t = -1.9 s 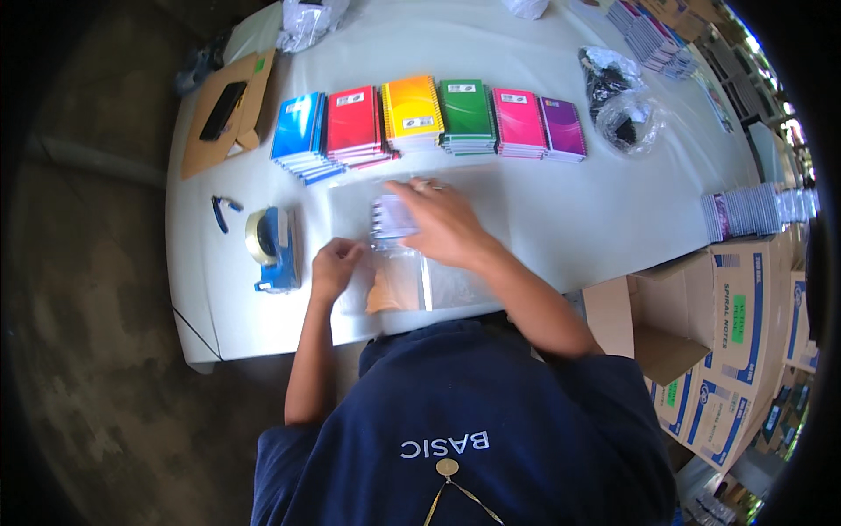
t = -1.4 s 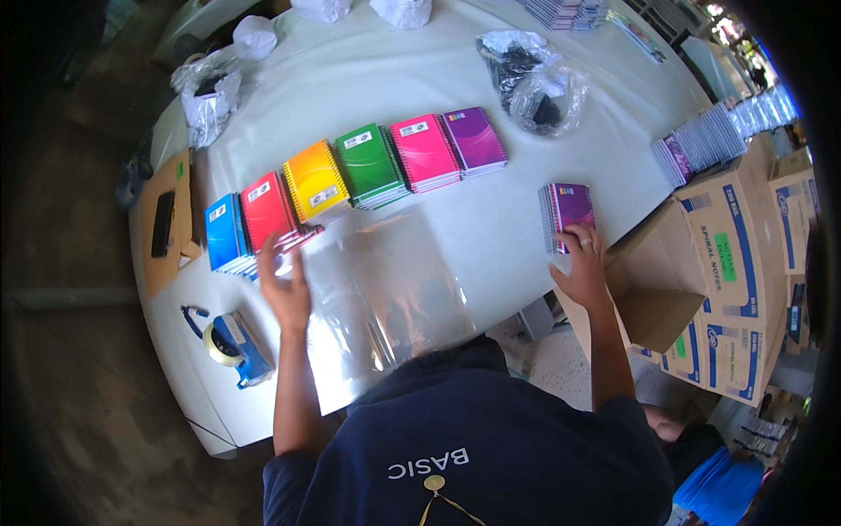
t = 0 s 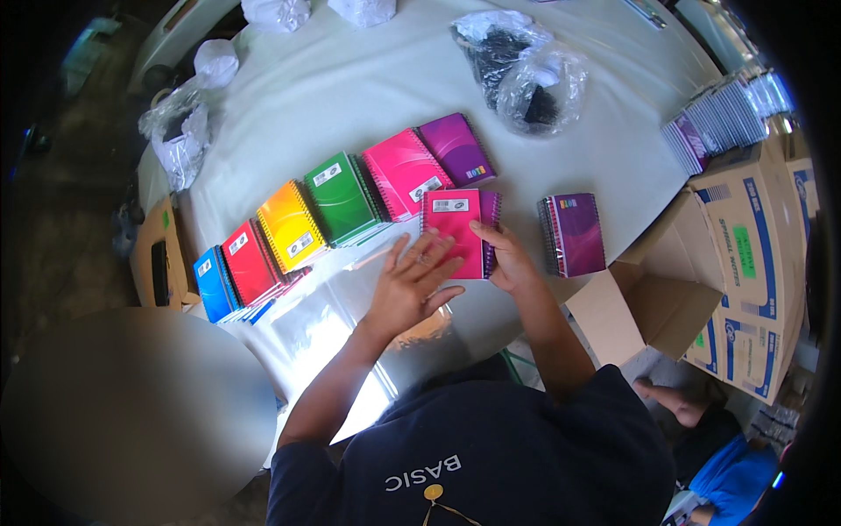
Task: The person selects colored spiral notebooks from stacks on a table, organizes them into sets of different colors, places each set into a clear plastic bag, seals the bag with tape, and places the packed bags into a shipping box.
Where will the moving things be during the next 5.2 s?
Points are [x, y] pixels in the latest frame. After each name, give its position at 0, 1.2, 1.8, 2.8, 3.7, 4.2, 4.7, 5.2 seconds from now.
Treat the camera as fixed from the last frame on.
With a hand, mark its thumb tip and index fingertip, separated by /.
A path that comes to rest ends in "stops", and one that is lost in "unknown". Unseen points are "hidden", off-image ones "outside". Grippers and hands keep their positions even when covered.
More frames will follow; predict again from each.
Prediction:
set of assorted spiral notebooks: [460, 234] [412, 257] [407, 258] [392, 278] [369, 329] [376, 324] [375, 317] [368, 323]
yellow spiral notebook: [290, 225] [302, 229] [268, 220] [394, 292] [359, 317] hidden hidden hidden
red spiral notebook: [250, 260] [250, 260] [250, 260] [238, 262] [374, 348] [375, 332] [376, 317] [368, 323]
left hand: [434, 271]/[448, 246] [260, 274]/[261, 259] [264, 255]/[268, 251] [239, 294]/[226, 286] [384, 361]/[340, 310] [395, 342]/[365, 308] [247, 299]/[210, 278] [239, 285]/[220, 282]
right hand: [481, 218]/[462, 213] [422, 257]/[406, 241] [432, 238]/[402, 239] [402, 275]/[388, 259] [378, 354]/[367, 304] [379, 349]/[378, 301] [378, 318]/[371, 293] [371, 320]/[366, 300]

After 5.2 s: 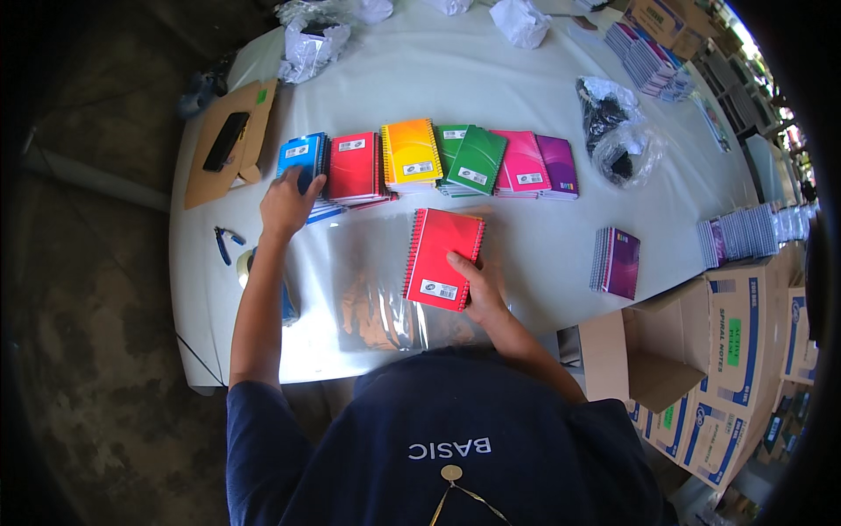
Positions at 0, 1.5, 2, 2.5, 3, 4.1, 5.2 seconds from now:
set of assorted spiral notebooks: [443, 259] [442, 270] [443, 274] [426, 272] [431, 281] [439, 266] [413, 268]
blue spiral notebook: [301, 162] [358, 168] [444, 274] [432, 289] hidden [439, 266] hidden
blue spiral notebook: hidden hidden [301, 170] [301, 170] [301, 170] [366, 210] [413, 285]
left hand: [321, 179]/[297, 170] [329, 186]/[329, 168] [374, 278]/[386, 267] [415, 303]/[393, 249] [438, 305]/[414, 257] [348, 265]/[355, 246] [419, 310]/[406, 269]
right hand: [452, 255]/[447, 240] [461, 258]/[446, 248] [458, 274]/[434, 257] [440, 300]/[444, 248] [432, 311]/[449, 251] [458, 254]/[450, 242] [424, 298]/[443, 260]

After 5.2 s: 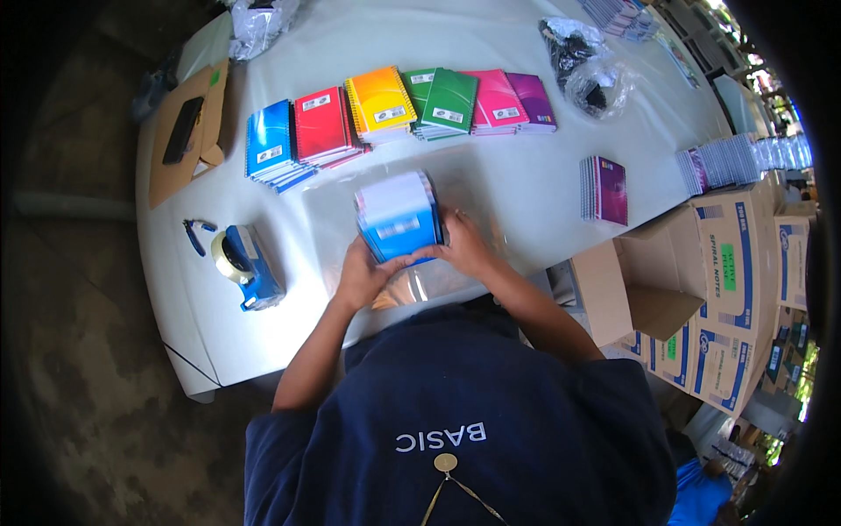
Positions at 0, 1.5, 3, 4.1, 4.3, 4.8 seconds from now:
left hand: [411, 260]/[391, 221] [347, 256]/[313, 250] [317, 246]/[314, 247] [337, 243]/[320, 240] [331, 219]/[324, 217] [341, 244]/[329, 233]
right hand: [414, 248]/[427, 206] [467, 219]/[474, 200] [457, 211]/[459, 206] [445, 223]/[444, 211] [434, 193]/[434, 178] [440, 191]/[439, 177]

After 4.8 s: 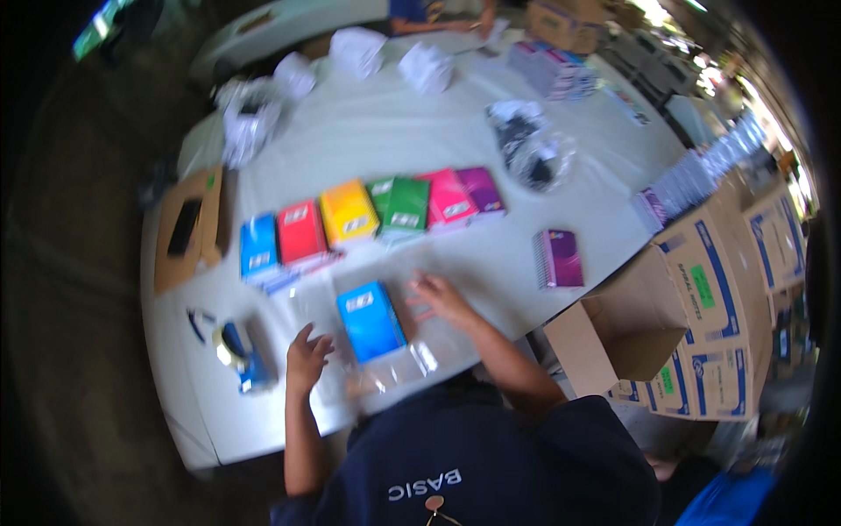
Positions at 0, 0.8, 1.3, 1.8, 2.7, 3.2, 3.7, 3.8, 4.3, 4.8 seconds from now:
set of assorted spiral notebooks: [371, 321] [374, 317] [379, 323] [379, 320] [381, 322] [380, 321] [380, 322] [380, 323] [380, 323] [366, 304]
blue tape dispenser: [240, 355] [240, 355] [240, 355] [240, 355] [240, 355] [245, 332] [236, 332] stops
clear plastic wrapping sheet: [378, 329] [380, 333] [386, 338] [387, 331] [387, 332] [385, 332] [384, 333] [384, 334] [385, 336] [366, 304]
left hand: [327, 336]/[318, 326] [393, 338]/[384, 321] [375, 328]/[359, 295] [404, 365]/[399, 352] [266, 406]/[271, 405] [227, 379]/[226, 379] [366, 311]/[368, 320] [382, 303]/[369, 320] [374, 281]/[322, 242] [360, 318]/[331, 290]
right hand: [410, 286]/[411, 274] [387, 323]/[396, 328] [384, 333]/[391, 330] [389, 336]/[395, 337] [398, 331]/[375, 297] [393, 334]/[370, 298] [392, 336]/[366, 294] [391, 336]/[364, 287] [386, 329]/[364, 261] [373, 313]/[388, 265]

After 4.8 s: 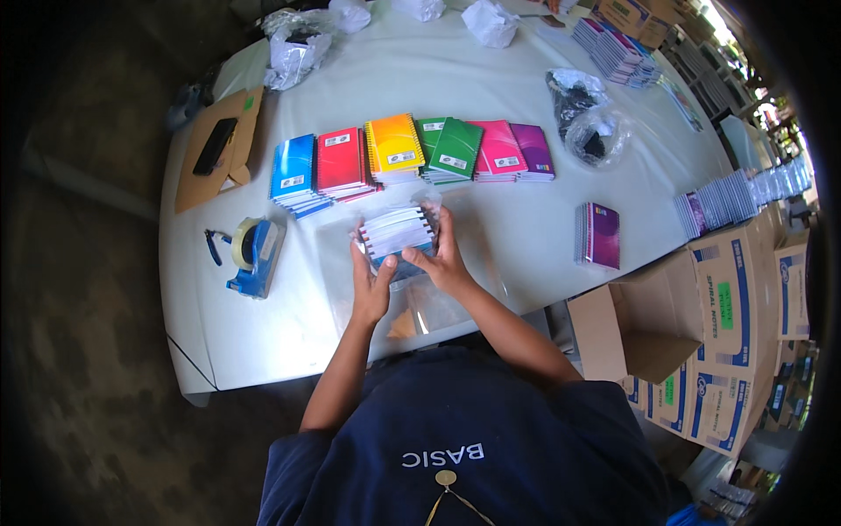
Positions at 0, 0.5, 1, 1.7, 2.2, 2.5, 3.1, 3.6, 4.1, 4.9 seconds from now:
set of assorted spiral notebooks: [397, 241] [402, 245] [400, 244] [396, 246] [400, 246] [403, 244] [397, 249] [394, 249] [395, 243] [374, 246]
blue tape dispenser: [255, 256] [255, 256] [255, 256] [254, 261] [283, 272] stops
clear plastic wrapping sheet: [397, 241] [402, 245] [400, 244] [397, 249] [400, 249] [402, 249] [398, 251] [395, 252] [393, 245] [374, 246]
left hand: [390, 254]/[362, 222] [425, 266]/[402, 235] [394, 229]/[389, 210] [267, 295]/[238, 287] [279, 290]/[285, 300] [286, 323]/[295, 319] [402, 264]/[406, 289] [411, 282]/[401, 305] [380, 256]/[370, 236] [361, 266]/[343, 246]
right hand: [404, 250]/[426, 204] [412, 237]/[425, 203] [405, 266]/[391, 245] [405, 264]/[406, 235] [409, 261]/[410, 233] [411, 263]/[411, 234] [407, 266]/[397, 237] [404, 273]/[383, 232] [410, 270]/[404, 209] [374, 246]/[389, 209]

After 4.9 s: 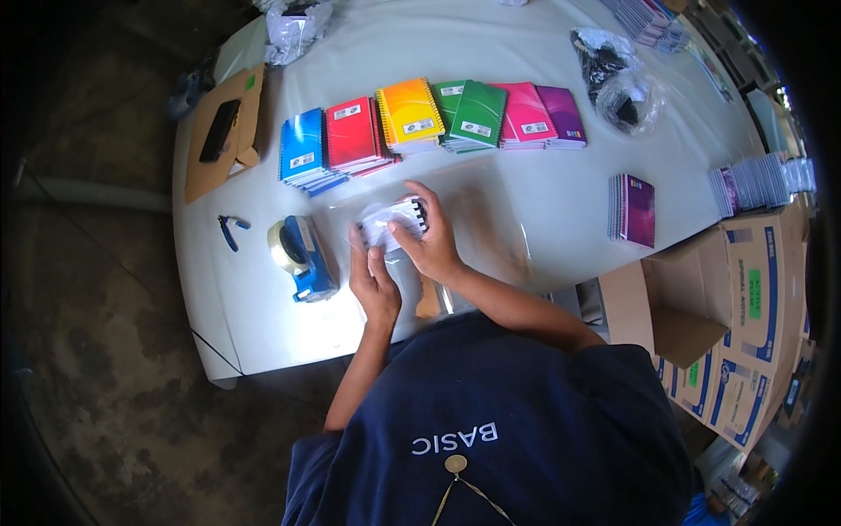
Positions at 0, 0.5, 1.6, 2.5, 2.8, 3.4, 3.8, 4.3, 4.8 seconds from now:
set of assorted spiral notebooks: [393, 225] [391, 228] [390, 227] [393, 228] [390, 232] [392, 229] [585, 180] [642, 208] [647, 210]
clear plastic wrapping sheet: [393, 225] [391, 228] [390, 227] [393, 228] [390, 232] [392, 229] [585, 180] [642, 208] [647, 210]
left hand: [380, 247]/[360, 226] [420, 270]/[354, 225] [390, 244]/[399, 234] [314, 322]/[318, 322] [379, 246]/[400, 265] [391, 264]/[368, 261] [413, 219]/[394, 188] [495, 199]/[490, 167] [541, 168]/[530, 142]
right hand: [393, 226]/[408, 184] [398, 260]/[409, 213] [405, 239]/[397, 209] [401, 245]/[393, 216] [406, 246]/[393, 218] [401, 247]/[377, 211] [602, 210]/[625, 161] [626, 224]/[634, 211] [565, 114]/[576, 115]

